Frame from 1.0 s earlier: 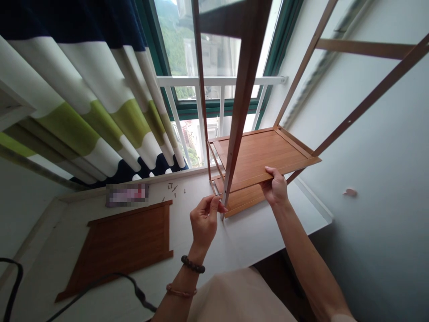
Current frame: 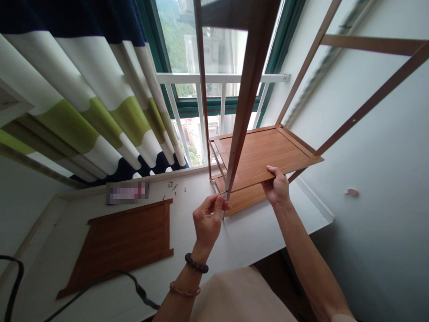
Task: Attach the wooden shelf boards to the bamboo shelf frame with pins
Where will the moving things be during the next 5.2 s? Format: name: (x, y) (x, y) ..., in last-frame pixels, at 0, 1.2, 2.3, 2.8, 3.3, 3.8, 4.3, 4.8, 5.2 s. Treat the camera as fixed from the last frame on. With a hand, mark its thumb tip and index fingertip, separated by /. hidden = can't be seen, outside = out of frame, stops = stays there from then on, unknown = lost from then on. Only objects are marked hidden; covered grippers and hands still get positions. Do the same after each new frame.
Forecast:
wooden shelf board: (263, 157) (262, 159) (263, 158) (263, 159) (261, 156) (263, 149) (267, 153) (266, 152) (265, 148)
small metal hex key: (222, 197) (225, 193) (227, 193) (225, 193) (221, 187) (216, 190) (217, 192) (224, 192) (225, 200)
bamboo shelf frame: (278, 109) (282, 110) (284, 111) (285, 111) (274, 108) (262, 100) (260, 102) (268, 104) (268, 103)
left hand: (223, 199)/(224, 198) (223, 197)/(229, 197) (226, 197)/(231, 199) (222, 199)/(227, 192) (220, 194)/(220, 185) (219, 195)/(216, 191) (218, 198)/(215, 191) (221, 197)/(221, 190) (223, 194)/(219, 188)

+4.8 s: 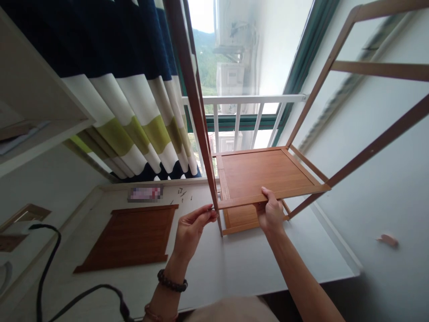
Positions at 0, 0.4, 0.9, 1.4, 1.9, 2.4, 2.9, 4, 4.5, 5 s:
small metal hex key: (212, 210) (213, 218) (215, 214) (212, 201) (212, 217) (213, 220) (213, 214) (212, 207) (213, 199) (210, 199)

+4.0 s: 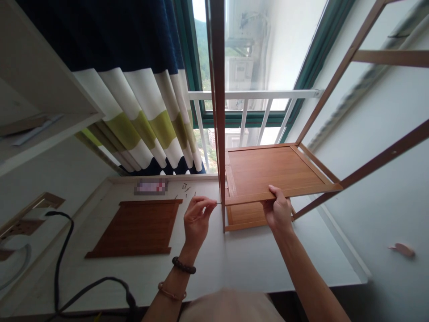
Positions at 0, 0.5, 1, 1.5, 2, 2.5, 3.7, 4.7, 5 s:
small metal hex key: (215, 204) (216, 195) (213, 195) (217, 207) (218, 211) (217, 200) (218, 203) (215, 194) (213, 196)

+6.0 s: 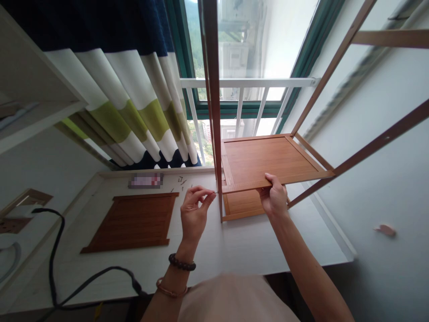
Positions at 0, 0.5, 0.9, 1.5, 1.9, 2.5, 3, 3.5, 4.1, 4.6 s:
small metal hex key: (213, 192) (210, 184) (214, 194) (213, 202) (214, 192) (212, 198) (214, 201) (211, 185) (214, 203) (212, 205)

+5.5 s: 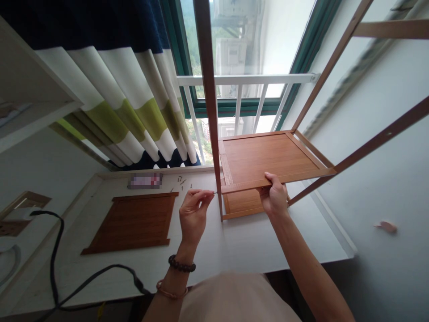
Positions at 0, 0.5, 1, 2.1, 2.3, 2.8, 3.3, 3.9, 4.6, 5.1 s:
small metal hex key: (212, 193) (210, 182) (213, 194) (213, 203) (211, 193) (210, 198) (208, 189) (211, 196) (210, 192) (212, 196)

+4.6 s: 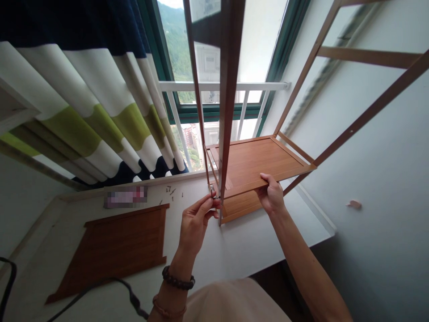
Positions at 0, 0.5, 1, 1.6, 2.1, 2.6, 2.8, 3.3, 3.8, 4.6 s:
small metal hex key: (214, 197) (217, 201) (214, 196) (214, 195) (214, 197) (216, 197) (215, 199) (213, 195) (216, 209) (214, 200)
left hand: (213, 201)/(217, 194) (218, 202)/(215, 200) (215, 200)/(213, 195) (217, 200)/(214, 196) (215, 205)/(215, 196) (218, 203)/(215, 197) (218, 201)/(216, 198) (215, 200)/(211, 193) (217, 211)/(216, 205) (216, 205)/(214, 199)

